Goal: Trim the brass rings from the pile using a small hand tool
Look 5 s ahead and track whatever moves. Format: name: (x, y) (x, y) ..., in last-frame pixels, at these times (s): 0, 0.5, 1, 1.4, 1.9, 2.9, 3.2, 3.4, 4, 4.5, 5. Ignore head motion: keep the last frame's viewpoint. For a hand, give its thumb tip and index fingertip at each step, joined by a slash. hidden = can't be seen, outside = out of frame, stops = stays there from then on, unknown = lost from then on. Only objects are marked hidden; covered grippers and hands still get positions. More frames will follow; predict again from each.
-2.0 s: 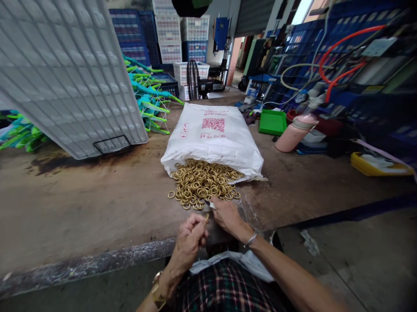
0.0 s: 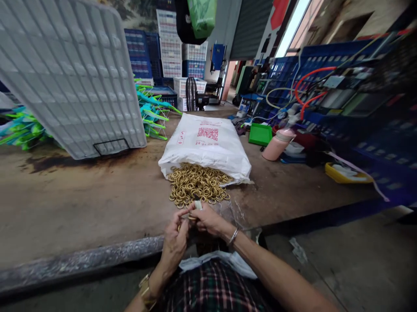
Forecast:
small trimming knife with white handle: (198, 205) (207, 214) (212, 219) (215, 224) (213, 227) (204, 200) (198, 193) (195, 193) (204, 210) (205, 212) (207, 212)
handful of brass rings: hidden hidden hidden hidden hidden (189, 248) (185, 243) (184, 243) (187, 229) (189, 234) (191, 239)
brass ring: (190, 217) (201, 227) (204, 231) (207, 230) (210, 224) (196, 225) hidden hidden hidden hidden hidden
brass ring: hidden hidden hidden hidden hidden hidden hidden hidden (195, 210) (197, 218) (197, 217)
left hand: (189, 220)/(189, 211) (200, 229)/(201, 231) (207, 233)/(204, 239) (211, 230)/(207, 237) (209, 225)/(208, 232) (196, 228)/(196, 234) (189, 224)/(189, 232) (187, 226)/(189, 227) (191, 208)/(190, 211) (198, 216)/(196, 222) (195, 217)/(196, 225)
right hand: (190, 216)/(189, 211) (200, 220)/(202, 225) (205, 221)/(208, 231) (207, 224)/(209, 232) (212, 227)/(210, 232) (208, 204)/(203, 200) (200, 195)/(198, 192) (198, 195)/(196, 193) (201, 212)/(197, 210) (198, 211)/(199, 217) (202, 212)/(201, 217)

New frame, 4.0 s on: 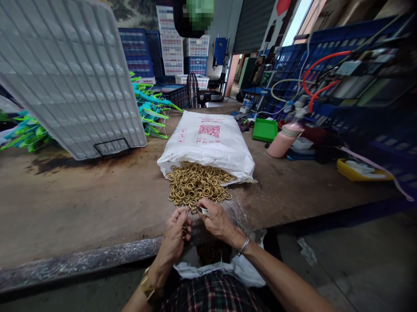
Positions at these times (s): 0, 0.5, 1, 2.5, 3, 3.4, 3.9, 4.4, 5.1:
small trimming knife with white handle: (203, 211) (205, 213) (207, 213) (210, 211) (204, 202) (209, 204) (216, 216) (213, 220) (206, 225)
handful of brass rings: (184, 231) (187, 236) (190, 242) hidden (200, 261) hidden hidden hidden hidden
brass ring: (194, 211) (196, 220) (196, 218) (216, 258) hidden hidden hidden hidden hidden
brass ring: hidden hidden hidden hidden hidden hidden (206, 212) (202, 221) (201, 222)
left hand: (189, 209)/(189, 211) (196, 217)/(195, 224) (194, 218)/(195, 226) (212, 254)/(210, 270) (202, 247)/(204, 247) (202, 248)/(204, 246) (203, 230)/(201, 230) (201, 219)/(202, 226) (200, 219)/(201, 227)
right hand: (201, 213)/(196, 210) (197, 212)/(199, 218) (202, 213)/(201, 217) (213, 214)/(209, 212) (207, 202)/(205, 200) (212, 207)/(207, 200) (211, 214)/(208, 211) (205, 217)/(206, 222) (208, 227)/(203, 229)

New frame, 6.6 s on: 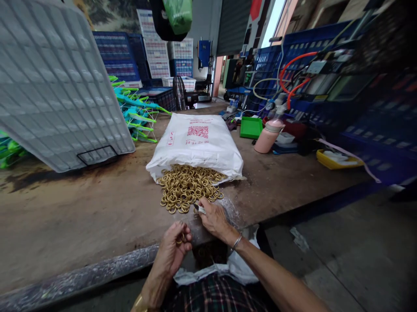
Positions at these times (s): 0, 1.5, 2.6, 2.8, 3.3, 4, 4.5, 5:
small trimming knife with white handle: (201, 209) (193, 227) (196, 211) (197, 212) (196, 212) (195, 213) (196, 213) (191, 227)
handful of brass rings: hidden hidden (175, 237) hidden hidden hidden (179, 247) hidden
brass ring: (197, 214) (187, 226) hidden hidden hidden hidden hidden hidden
brass ring: hidden hidden (189, 215) (186, 219) (186, 222) stops
left hand: (185, 222)/(184, 228) (187, 222)/(187, 232) (179, 219)/(179, 223) (187, 220)/(186, 218) (185, 223)/(187, 226) (186, 224)/(186, 231) (184, 224)/(186, 232) (184, 222)/(183, 228)
right hand: (202, 212)/(198, 208) (197, 232)/(191, 228) (189, 212)/(190, 220) (187, 217)/(194, 227) (186, 219)/(191, 226) (187, 222)/(188, 225) (188, 219)/(186, 223) (195, 232)/(189, 230)

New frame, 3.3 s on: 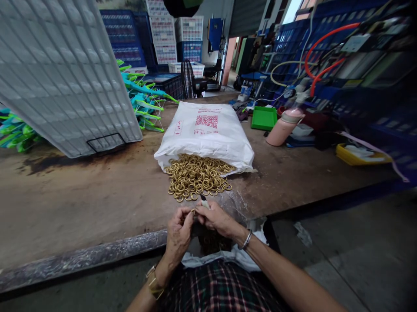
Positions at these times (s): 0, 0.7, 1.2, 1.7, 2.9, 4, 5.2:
small trimming knife with white handle: (205, 202) (203, 203) (204, 202) (198, 215) (205, 199) (203, 215) (197, 191)
handful of brass rings: hidden hidden (188, 233) hidden (181, 226) hidden (185, 231)
brass ring: hidden hidden hidden hidden (194, 201) (199, 213) hidden
left hand: (194, 212)/(195, 214) (194, 212)/(194, 219) (193, 213)/(194, 220) (192, 211)/(191, 216) (185, 209)/(183, 214) (198, 212)/(197, 220) (187, 213)/(187, 218)
right hand: (194, 208)/(199, 214) (195, 210)/(196, 213) (196, 208)/(194, 212) (202, 220)/(196, 218) (198, 200)/(198, 204) (207, 220)/(202, 219) (200, 193)/(196, 190)

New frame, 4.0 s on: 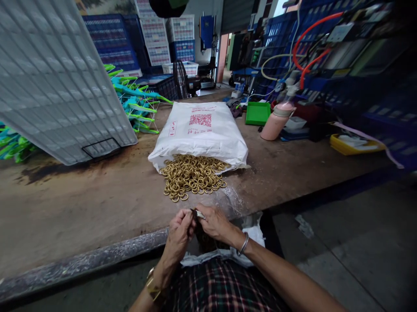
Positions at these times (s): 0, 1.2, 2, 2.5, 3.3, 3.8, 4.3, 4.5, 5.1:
small trimming knife with white handle: (199, 214) (193, 190) (208, 187) (206, 194) (203, 199) (204, 209) (198, 210) (197, 212) (211, 194)
brass ring: hidden hidden (193, 195) (196, 201) (195, 208) (194, 208) (192, 211) (190, 212) hidden
brass ring: hidden hidden hidden hidden hidden (210, 196) (210, 196) (210, 196) (203, 201)
left hand: (192, 211)/(192, 219) (181, 213)/(182, 217) (189, 193)/(190, 191) (196, 201)/(199, 204) (197, 209)/(197, 214) (193, 207)/(193, 214) (191, 209)/(191, 217) (190, 213)/(191, 222) (188, 215)/(191, 210)
right hand: (203, 218)/(197, 218) (196, 192)/(192, 189) (200, 188)/(202, 194) (198, 197)/(202, 205) (197, 204)/(199, 209) (202, 211)/(199, 213) (203, 215)/(197, 212) (203, 215)/(198, 209) (211, 197)/(211, 193)

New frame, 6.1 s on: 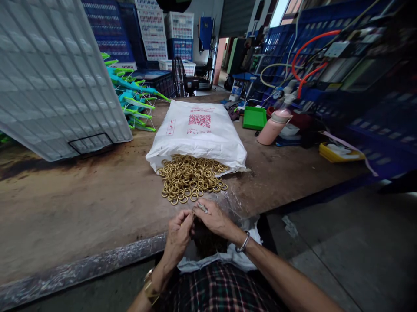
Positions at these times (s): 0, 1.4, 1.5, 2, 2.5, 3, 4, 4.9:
small trimming knife with white handle: (201, 207) (194, 199) (194, 200) (199, 200) (196, 205) (200, 203) (202, 195) (199, 195)
handful of brass rings: hidden (184, 236) (182, 233) (175, 225) (179, 227) (182, 228) (194, 258) hidden
brass ring: hidden hidden hidden (191, 203) (187, 209) (189, 208) (204, 245) hidden
left hand: (194, 213)/(196, 217) (187, 215)/(190, 223) (186, 214)/(187, 220) (179, 208)/(177, 212) (187, 208)/(186, 213) (187, 209)/(186, 214) (205, 241)/(205, 245) (200, 243)/(200, 241)
right hand: (195, 208)/(199, 214) (196, 202)/(193, 193) (196, 202)/(193, 195) (195, 201)/(193, 200) (188, 205)/(190, 208) (194, 203)/(194, 210) (203, 198)/(200, 192) (202, 198)/(198, 193)

